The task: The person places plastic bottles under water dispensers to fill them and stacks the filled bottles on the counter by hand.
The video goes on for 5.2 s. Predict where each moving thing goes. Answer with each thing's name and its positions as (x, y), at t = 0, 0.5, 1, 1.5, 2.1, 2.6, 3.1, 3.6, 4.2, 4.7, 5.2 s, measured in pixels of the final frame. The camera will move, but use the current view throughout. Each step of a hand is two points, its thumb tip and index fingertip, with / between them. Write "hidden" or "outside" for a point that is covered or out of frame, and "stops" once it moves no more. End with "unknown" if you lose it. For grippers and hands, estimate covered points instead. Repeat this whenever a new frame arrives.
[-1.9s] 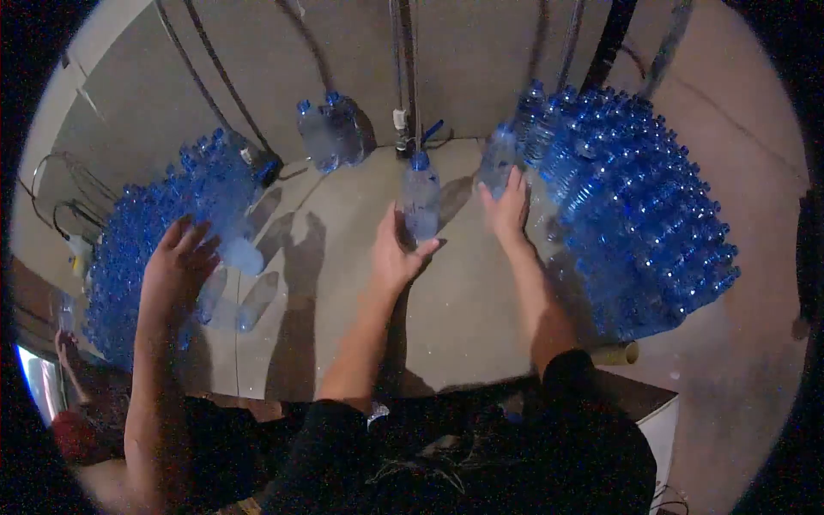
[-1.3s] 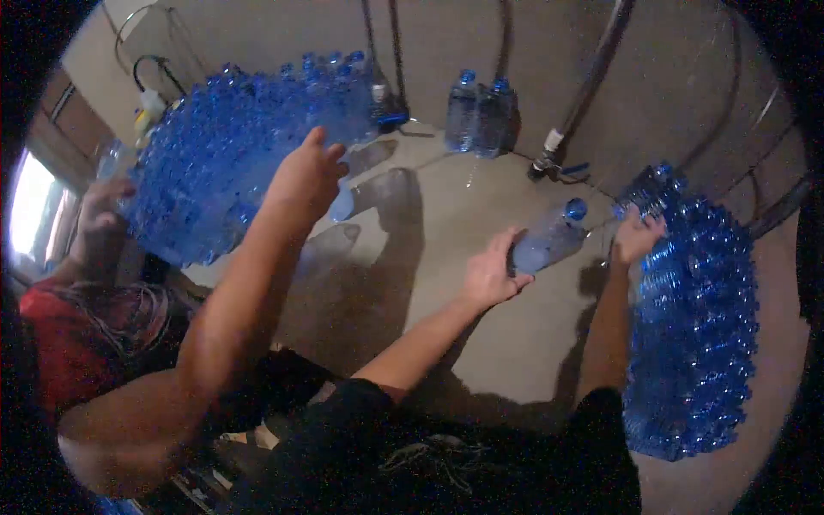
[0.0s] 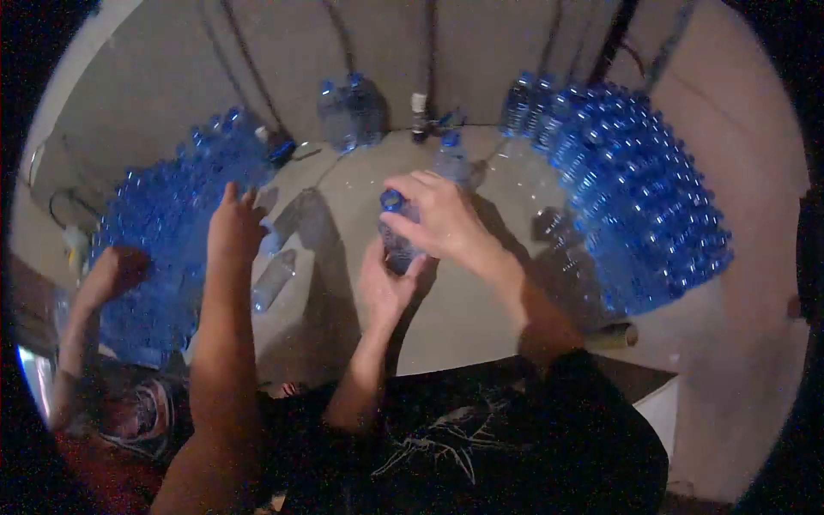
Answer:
clear blue plastic bottle: (451, 162) (441, 174) (443, 175) (445, 173) (445, 174) (444, 174) (444, 173) (446, 173) (446, 172) (449, 173) (507, 185)
clear blue plastic bottle: (399, 233) (405, 203) (405, 202) (399, 202) (402, 203) (401, 203) (399, 202) (400, 202) (391, 206) (398, 202) (448, 174)
left hand: (427, 266)/(389, 237) (425, 229)/(385, 211) (422, 229)/(384, 210) (418, 228)/(381, 211) (421, 228)/(380, 207) (419, 226)/(381, 209) (418, 228)/(380, 211) (421, 229)/(381, 210) (417, 228)/(374, 208) (418, 227)/(382, 210) (452, 207)/(428, 185)
right hand: (391, 218)/(391, 184) (436, 215)/(460, 178) (436, 215)/(461, 186) (435, 215)/(464, 183) (434, 214)/(461, 182) (434, 214)/(462, 183) (434, 211)/(461, 183) (433, 213)/(463, 178) (432, 208)/(465, 168) (435, 208)/(462, 181) (491, 213)/(523, 189)

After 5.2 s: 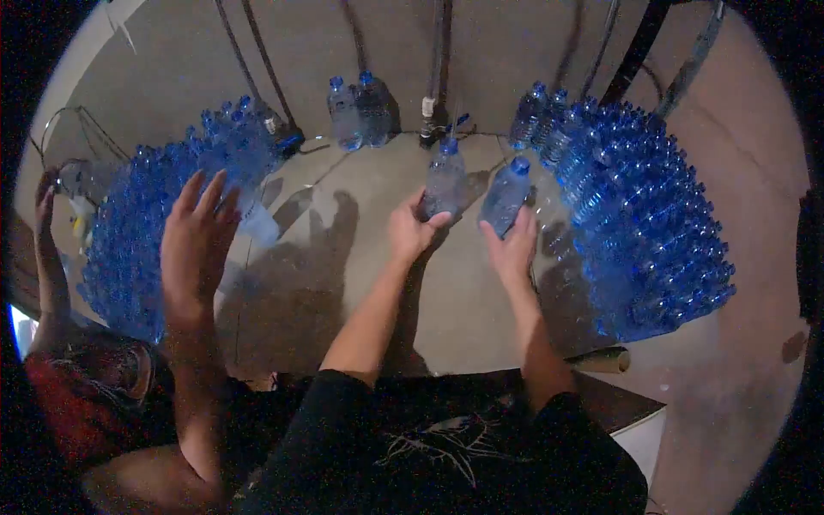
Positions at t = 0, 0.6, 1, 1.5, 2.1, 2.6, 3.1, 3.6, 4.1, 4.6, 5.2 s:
clear blue plastic bottle: (506, 198) (536, 137) (531, 130) stops
clear blue plastic bottle: (444, 182) (440, 177) (440, 177) (440, 177) (440, 177) (440, 177) (461, 172) (460, 172) (438, 179) (451, 173) (458, 172)
clear blue plastic bottle: hidden hidden hidden (204, 155) (237, 191) (395, 264) (399, 241) (392, 241) (379, 212) (368, 214) (377, 218)
left hand: (448, 215)/(427, 190) (424, 266)/(394, 231) (335, 302)/(325, 286) (223, 170)/(222, 162) (262, 205)/(257, 189) (425, 276)/(391, 239) (422, 259)/(394, 228) (423, 263)/(396, 229) (407, 234)/(370, 210) (401, 235)/(369, 211) (408, 238)/(379, 213)
right hand: (488, 225)/(523, 204) (525, 154)/(555, 144) (324, 177)/(330, 148) (224, 136)/(211, 122) (293, 143)/(292, 123) (498, 192)/(518, 169) (456, 240)/(481, 199) (443, 242)/(469, 196) (427, 221)/(454, 183) (440, 216)/(463, 189) (439, 216)/(459, 186)

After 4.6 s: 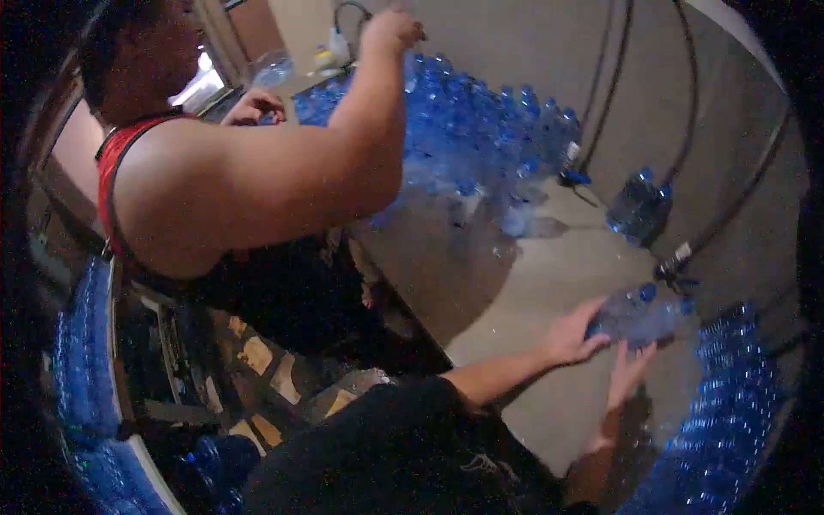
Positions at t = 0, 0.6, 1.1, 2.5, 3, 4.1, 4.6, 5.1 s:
clear blue plastic bottle: (659, 322) (662, 325) (655, 321) (667, 377) (714, 369) hidden hidden (711, 350)
clear blue plastic bottle: (622, 313) (621, 317) (616, 311) (648, 313) (650, 316) hidden (648, 316) (648, 316)
clear blue plastic bottle: hidden hidden hidden hidden hidden (531, 136) (597, 256) (590, 321)
left hand: (604, 337)/(602, 298) (604, 342)/(602, 304) (609, 345)/(606, 310) (631, 341)/(637, 306) (638, 351)/(641, 308) (541, 189)/(535, 167) (569, 267)/(563, 235) (599, 340)/(597, 308)
right hand: (625, 343)/(653, 339) (622, 342)/(652, 334) (621, 340)/(652, 336) (639, 384)/(670, 389) (696, 370)/(716, 384) (537, 119)/(531, 102) (624, 224)/(639, 199) (675, 346)/(691, 348)

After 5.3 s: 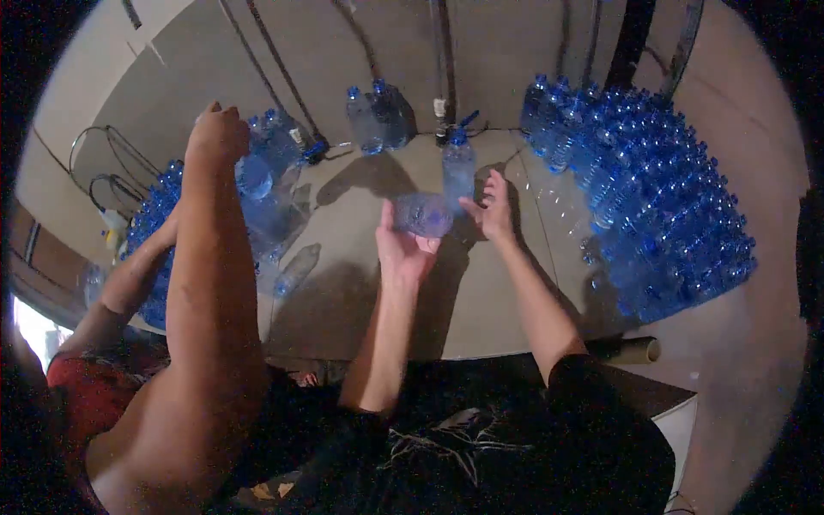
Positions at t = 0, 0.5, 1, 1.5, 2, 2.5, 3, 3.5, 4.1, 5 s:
clear blue plastic bottle: (458, 167) (458, 173) (459, 173) (457, 170) (458, 173) (458, 170) (458, 171) (458, 168) (460, 168) (562, 154)
clear blue plastic bottle: (422, 215) (409, 194) (412, 201) (410, 201) (410, 200) (411, 200) (410, 202) (411, 202) (416, 198) (457, 174)
left hand: (428, 234)/(402, 216) (429, 228)/(399, 210) (428, 226)/(393, 209) (432, 229)/(396, 212) (431, 230)/(396, 212) (430, 227)/(395, 211) (433, 228)/(399, 208) (430, 226)/(392, 205) (432, 225)/(402, 204) (459, 209)/(433, 178)
right hand: (464, 197)/(487, 174) (454, 211)/(476, 181) (451, 210)/(478, 179) (451, 210)/(473, 185) (450, 215)/(474, 185) (451, 212)/(474, 183) (450, 211)/(480, 177) (439, 203)/(476, 167) (449, 201)/(476, 176) (559, 175)/(591, 165)

